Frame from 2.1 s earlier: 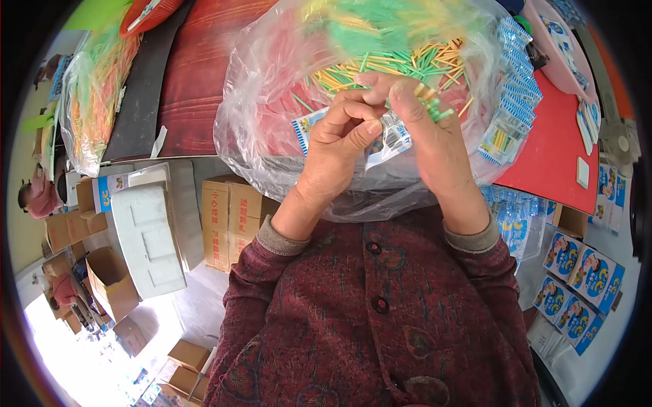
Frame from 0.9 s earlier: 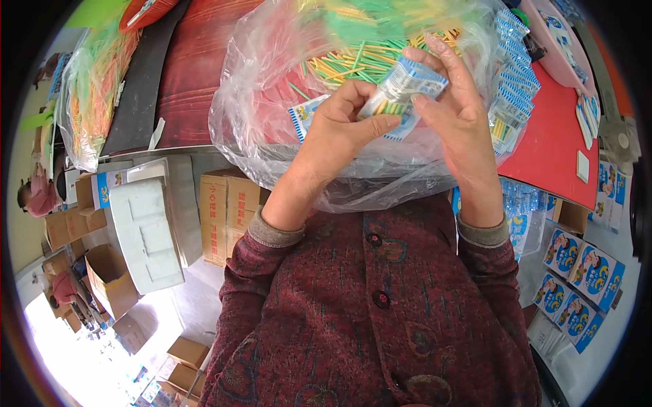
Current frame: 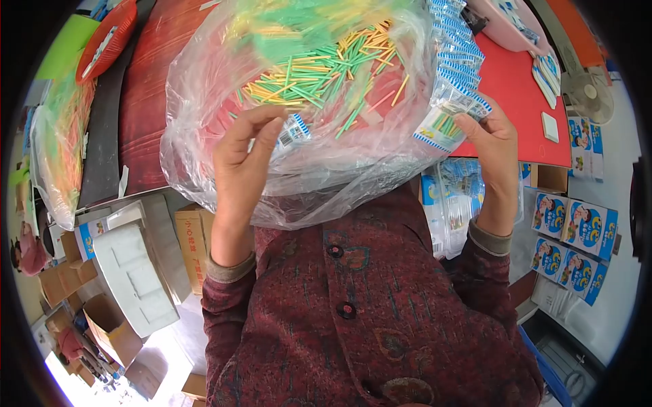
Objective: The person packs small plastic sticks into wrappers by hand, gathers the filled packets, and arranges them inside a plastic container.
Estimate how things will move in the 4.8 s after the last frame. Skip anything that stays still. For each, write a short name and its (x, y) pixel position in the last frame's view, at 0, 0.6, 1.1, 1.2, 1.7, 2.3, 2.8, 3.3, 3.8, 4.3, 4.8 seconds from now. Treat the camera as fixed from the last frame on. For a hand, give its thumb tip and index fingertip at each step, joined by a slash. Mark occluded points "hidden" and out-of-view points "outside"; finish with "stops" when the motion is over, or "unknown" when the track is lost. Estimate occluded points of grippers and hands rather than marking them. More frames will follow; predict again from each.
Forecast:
blue and white wrapper packet: (451, 119) (422, 103) (381, 104) stops
blue and white wrapper packet: (290, 130) (284, 132) (277, 133) (275, 134) (281, 132) (275, 138) (301, 162) (284, 133) (284, 126) (286, 126) (284, 121)
left hand: (276, 125)/(280, 113) (280, 133)/(273, 115) (265, 125)/(266, 115) (263, 124)/(263, 112) (271, 125)/(265, 120) (253, 129)/(254, 124) (297, 164)/(289, 154) (280, 140)/(278, 136) (277, 130)/(273, 124) (276, 131)/(273, 123) (270, 129)/(270, 126)
right hand: (458, 117)/(458, 93) (456, 90)/(471, 63) (298, 116)/(304, 107) (290, 117)/(303, 107) (294, 126)/(292, 94) (309, 115)/(306, 88) (308, 148)/(307, 141) (306, 109)/(319, 118) (304, 84)/(301, 69) (297, 77)/(295, 66) (297, 70)/(298, 60)

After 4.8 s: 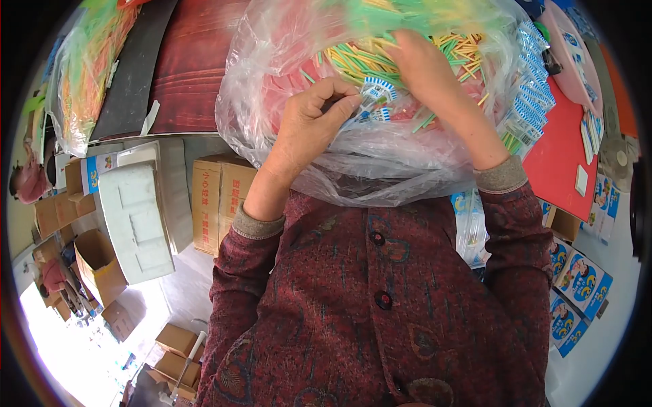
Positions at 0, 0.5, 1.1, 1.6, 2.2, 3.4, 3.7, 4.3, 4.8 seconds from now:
blue and white wrapper packet: (371, 99) (421, 79) (360, 55) (338, 74) (417, 75) (417, 90) (414, 100) (402, 96) (409, 116)
bunch of green and yellow sticks: hidden hidden (425, 49) (394, 48) hidden hidden (475, 103) (491, 85) (500, 110)
left hand: (354, 102)/(354, 99) (407, 75)/(404, 72) (335, 44)/(346, 43) (318, 60)/(325, 59) (400, 68)/(401, 70) (400, 87)/(399, 83) (400, 95)/(398, 88) (392, 97)/(386, 92) (401, 109)/(400, 106)
right hand: (390, 51)/(393, 40) (405, 87)/(393, 84) (411, 57)/(411, 60) (386, 54)/(401, 47) (392, 89)/(392, 106) (505, 55)/(481, 42) (444, 97)/(435, 79) (468, 72)/(456, 89) (542, 86)/(488, 96)

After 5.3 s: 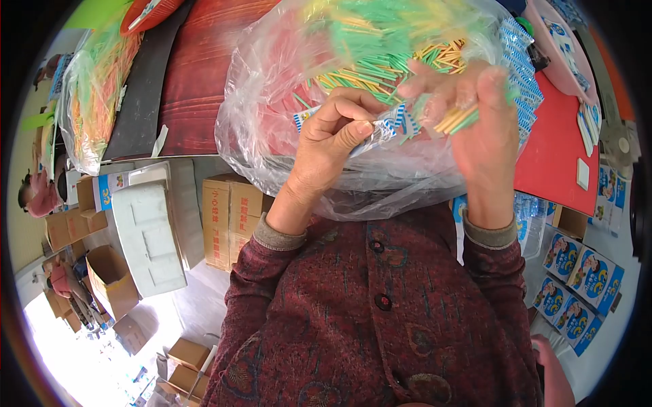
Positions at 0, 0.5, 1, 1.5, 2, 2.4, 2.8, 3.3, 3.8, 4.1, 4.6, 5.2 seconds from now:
blue and white wrapper packet: (381, 129) (383, 111) (379, 115) (393, 129) (389, 118) (383, 112) (377, 111) (388, 117) (390, 118) (391, 120) (383, 116) (378, 129)
bunch of green and yellow sticks: (467, 114) (477, 140) (468, 126) (473, 106) (447, 113) (446, 119) (439, 121) (480, 85) (443, 99) (433, 108) (445, 110) (413, 105)
left hand: (374, 128)/(372, 125) (377, 127)/(372, 118) (373, 127)/(366, 121) (382, 134)/(380, 135) (379, 129)/(375, 121) (388, 125)/(373, 109) (370, 118)/(371, 112) (378, 121)/(382, 114) (381, 121)/(385, 115) (378, 120)/(383, 116) (371, 114)/(374, 109) (371, 114)/(373, 111)
right hand: (502, 70)/(465, 105) (435, 123)/(431, 122) (482, 95)/(447, 119) (497, 79)/(449, 105) (408, 103)/(410, 106) (430, 93)/(415, 115) (430, 87)/(415, 115) (491, 49)/(440, 49) (481, 58)/(424, 76) (467, 73)/(411, 86) (479, 85)/(429, 92) (371, 94)/(355, 84)

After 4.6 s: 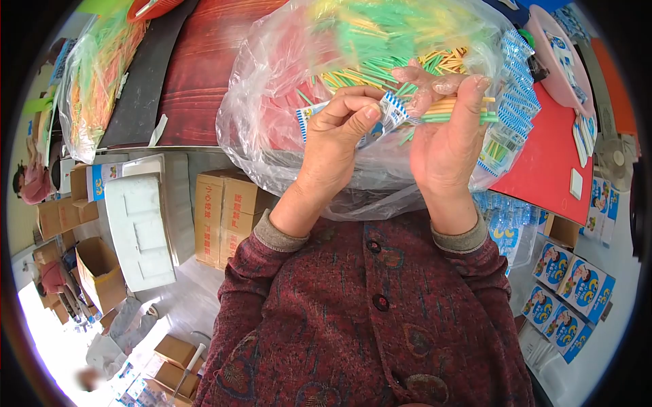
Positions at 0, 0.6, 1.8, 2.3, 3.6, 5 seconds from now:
blue and white wrapper packet: (389, 114) (383, 126) (497, 169) (501, 151) (483, 146) (483, 146)
blue and white wrapper packet: (310, 119) (310, 119) (310, 119) (344, 122) (360, 121) (360, 122)
bunch of green and yellow sticks: (450, 110) (418, 104) (488, 170) hidden hidden hidden
left hand: (376, 112)/(380, 107) (376, 112)/(378, 109) (407, 129)/(412, 123) (342, 122)/(343, 116) (345, 115)/(340, 110) (332, 105)/(339, 103)
right hand: (483, 88)/(435, 92) (380, 91)/(363, 82) (507, 162)/(506, 151) (504, 139)/(517, 122) (371, 113)/(369, 98) (427, 104)/(437, 84)

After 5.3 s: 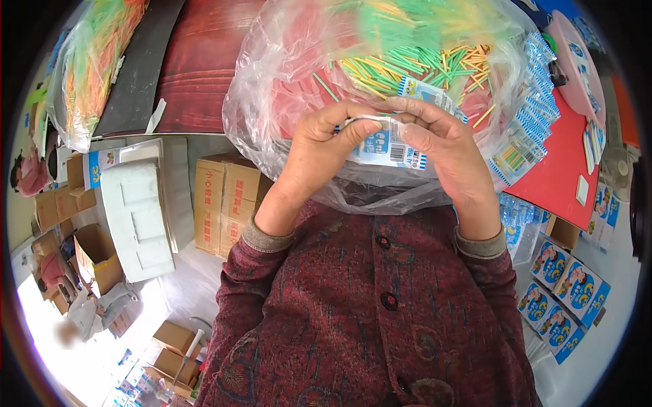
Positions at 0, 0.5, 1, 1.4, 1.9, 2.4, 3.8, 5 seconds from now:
blue and white wrapper packet: (385, 144) (379, 138) (372, 142) (350, 125) (349, 128) (347, 126) (395, 127) (385, 107)
blue and white wrapper packet: (432, 100) (432, 100) (432, 100) (416, 110) hidden hidden (471, 116) (471, 116)
bunch of green and yellow sticks: hidden hidden hidden hidden hidden (363, 66) (393, 78) (441, 59)
left hand: (376, 127)/(378, 120) (371, 124)/(368, 125) (371, 125)/(371, 122) (354, 108)/(346, 106) (350, 113)/(345, 111) (347, 114)/(340, 112) (390, 116)/(382, 115) (369, 114)/(366, 106)
right hand: (402, 128)/(390, 110) (401, 117)/(397, 106) (395, 101)/(407, 115) (419, 109)/(416, 94) (396, 90)/(398, 76) (369, 71)/(377, 64) (387, 99)/(374, 72) (427, 57)/(419, 37)

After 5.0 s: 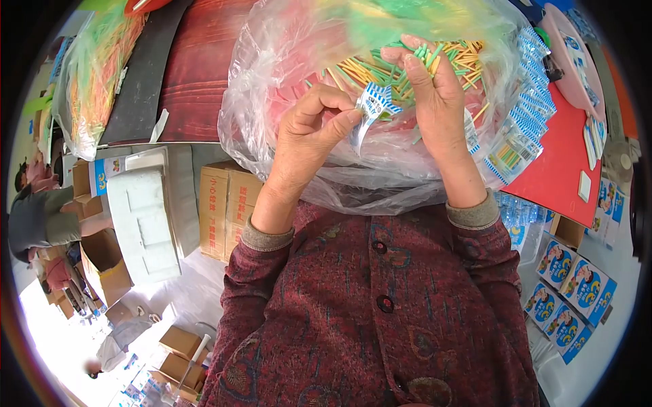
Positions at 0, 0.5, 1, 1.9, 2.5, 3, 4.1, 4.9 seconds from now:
blue and white wrapper packet: (371, 112) (365, 117) (370, 113) (390, 119) (387, 122) (383, 122) (427, 127) (513, 170)
bunch of green and yellow sticks: (426, 61) (436, 78) (451, 104) (472, 94) (444, 114) hidden (418, 141) (506, 175)
left hand: (358, 119)/(354, 112) (352, 126)/(345, 118) (357, 122)/(352, 115) (371, 129)/(367, 122) (376, 130)/(370, 123) (373, 128)/(368, 121) (424, 145)/(421, 123) (414, 133)/(419, 118)
right hand: (411, 60)/(404, 40) (424, 63)/(408, 59) (457, 90)/(431, 79) (507, 64)/(474, 45) (445, 112)/(440, 87) (402, 104)/(387, 62) (434, 140)/(432, 110) (516, 176)/(518, 160)

